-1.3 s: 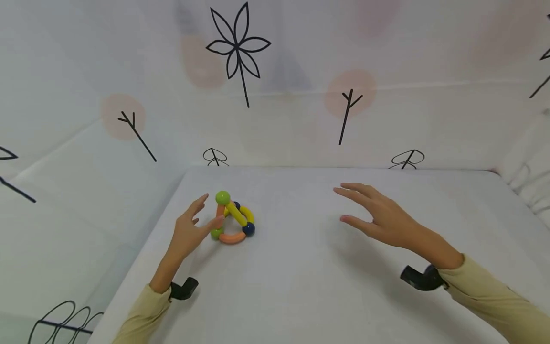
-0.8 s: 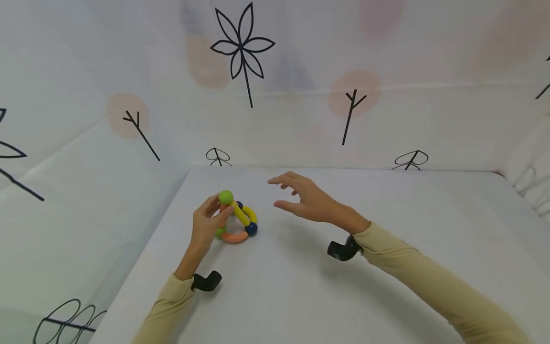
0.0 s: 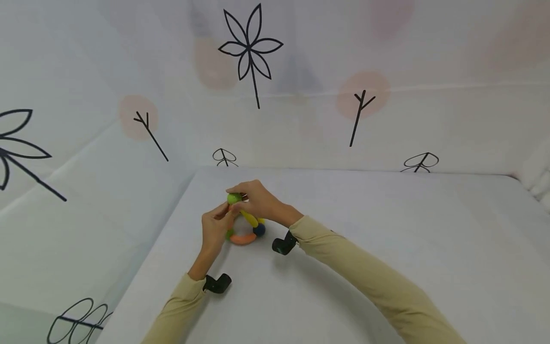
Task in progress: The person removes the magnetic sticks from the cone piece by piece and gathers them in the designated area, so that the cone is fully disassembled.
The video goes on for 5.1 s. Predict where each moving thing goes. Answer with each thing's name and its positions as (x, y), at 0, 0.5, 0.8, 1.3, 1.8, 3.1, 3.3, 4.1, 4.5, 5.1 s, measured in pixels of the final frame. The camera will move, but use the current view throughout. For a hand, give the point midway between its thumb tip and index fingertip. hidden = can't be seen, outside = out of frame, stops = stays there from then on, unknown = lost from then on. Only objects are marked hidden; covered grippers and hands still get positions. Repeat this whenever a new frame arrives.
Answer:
green magnetic ball: (234, 199) (234, 199) (235, 194) (250, 186) (275, 187) (294, 196) stops
straight peach magnetic stick: (231, 217) (231, 217) (232, 217) (231, 216) (232, 216) (232, 216) (232, 215) (231, 216) (228, 217) (219, 220)
left hand: (242, 204) (243, 204) (243, 204) (245, 204) (247, 204) (246, 203) (245, 204) (241, 206) (237, 206) (224, 212)
right hand: (235, 200) (235, 199) (237, 194) (251, 187) (279, 188) (300, 196) (299, 196) (287, 193) (255, 207) (253, 210)

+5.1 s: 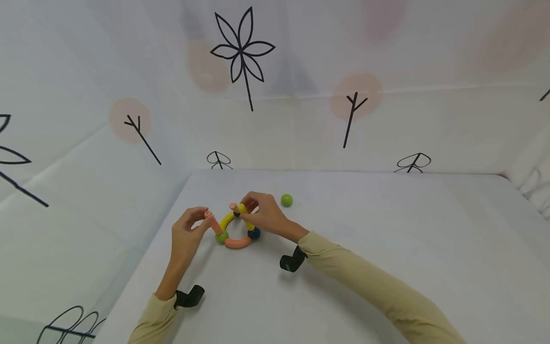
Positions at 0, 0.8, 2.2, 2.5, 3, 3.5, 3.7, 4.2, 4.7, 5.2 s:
straight yellow magnetic stick: (247, 217) (257, 219) (274, 241) (273, 244) stops
straight peach magnetic stick: (213, 224) (203, 233) (202, 251) (206, 252) hidden hidden hidden hidden hidden hidden
straight peach magnetic stick: (234, 207) (234, 207) (234, 207) (234, 207) (234, 207) (235, 203) (239, 195) (240, 192) (241, 196) (243, 197)
left hand: (217, 215) (200, 232) (204, 254) (213, 252) (236, 234) (240, 232) (243, 233) (244, 236) (243, 237) (252, 231)
right hand: (248, 212) (263, 215) (287, 245) (286, 249) (258, 218) (239, 197) (244, 185) (246, 184) (248, 196) (257, 211)

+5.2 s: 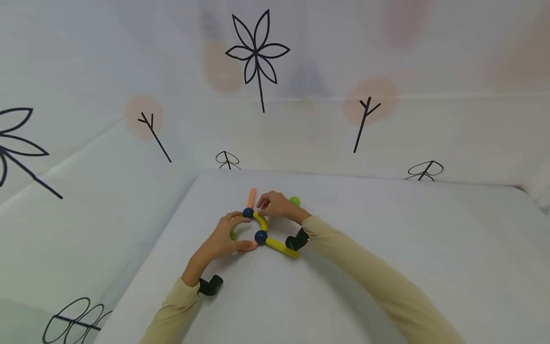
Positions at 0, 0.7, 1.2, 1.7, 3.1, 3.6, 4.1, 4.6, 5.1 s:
straight yellow magnetic stick: (282, 248) (281, 248) (283, 247) (284, 247) (332, 220) (334, 207) (329, 202) stops
straight peach magnetic stick: (252, 198) (252, 198) (252, 198) (252, 198) (252, 198) (252, 198) (252, 198) (245, 199) (240, 201)
left hand: (260, 233) (274, 238) (272, 236) (275, 239) (268, 238) (268, 237) (270, 238) (273, 234) (267, 237)
right hand: (265, 213) (293, 253) (295, 254) (295, 252) (347, 225) (350, 210) (347, 204) stops

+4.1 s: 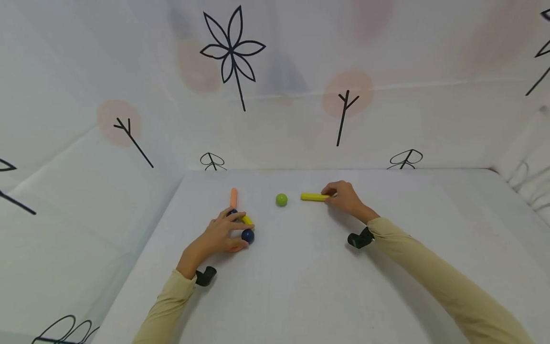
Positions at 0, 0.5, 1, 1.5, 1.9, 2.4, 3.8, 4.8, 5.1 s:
straight peach magnetic stick: hidden (210, 262) (210, 268) (231, 275) (235, 275) (256, 260) (270, 246) (274, 249) (284, 248)
straight peach magnetic stick: (234, 198) (229, 200) (224, 202) (208, 214) (208, 216) (195, 231) (193, 243) stops
right hand: (332, 197) (333, 199) (332, 199) (315, 213) (289, 242) (266, 271) (281, 250) (290, 255) (300, 253)

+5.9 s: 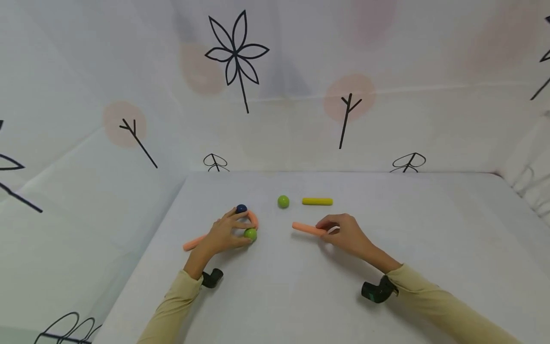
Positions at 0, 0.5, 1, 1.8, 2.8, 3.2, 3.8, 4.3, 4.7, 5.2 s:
straight peach magnetic stick: (309, 229) (319, 220) stops
straight peach magnetic stick: (195, 243) (195, 243) (195, 243) (195, 246) (212, 254) (222, 270) (235, 269) (251, 258) (261, 248) (264, 246)
ring of curved magnetic sticks and balls: (236, 227) (236, 227) (236, 227) (237, 227) (236, 229) (232, 229) (229, 232) (222, 236) stops
right hand: (327, 233) (335, 222) (337, 218) (336, 217) (285, 248) (264, 262) (238, 276) (264, 264) (276, 251) (279, 249)

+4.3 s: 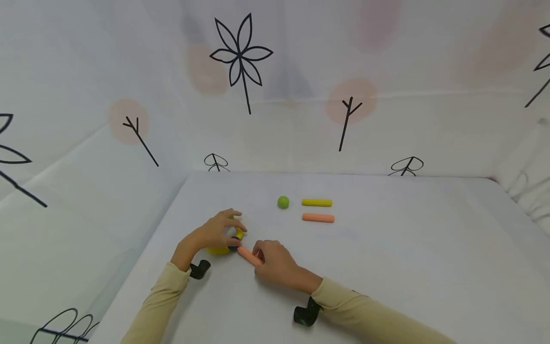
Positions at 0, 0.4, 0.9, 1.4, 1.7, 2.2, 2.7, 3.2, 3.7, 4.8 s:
straight peach magnetic stick: (251, 257) (261, 247) (264, 245) (267, 246) (268, 247) (284, 243) (307, 235) (319, 231) stops
ring of curved magnetic sticks and balls: (223, 235) (223, 238) (226, 236) (229, 236) (230, 236) (227, 234) (226, 235) (227, 235) (228, 235) (232, 240)
right hand: (264, 263) (276, 251) (279, 248) (282, 250) (283, 250) (301, 248) (323, 239) (335, 234) (343, 233) (333, 229)

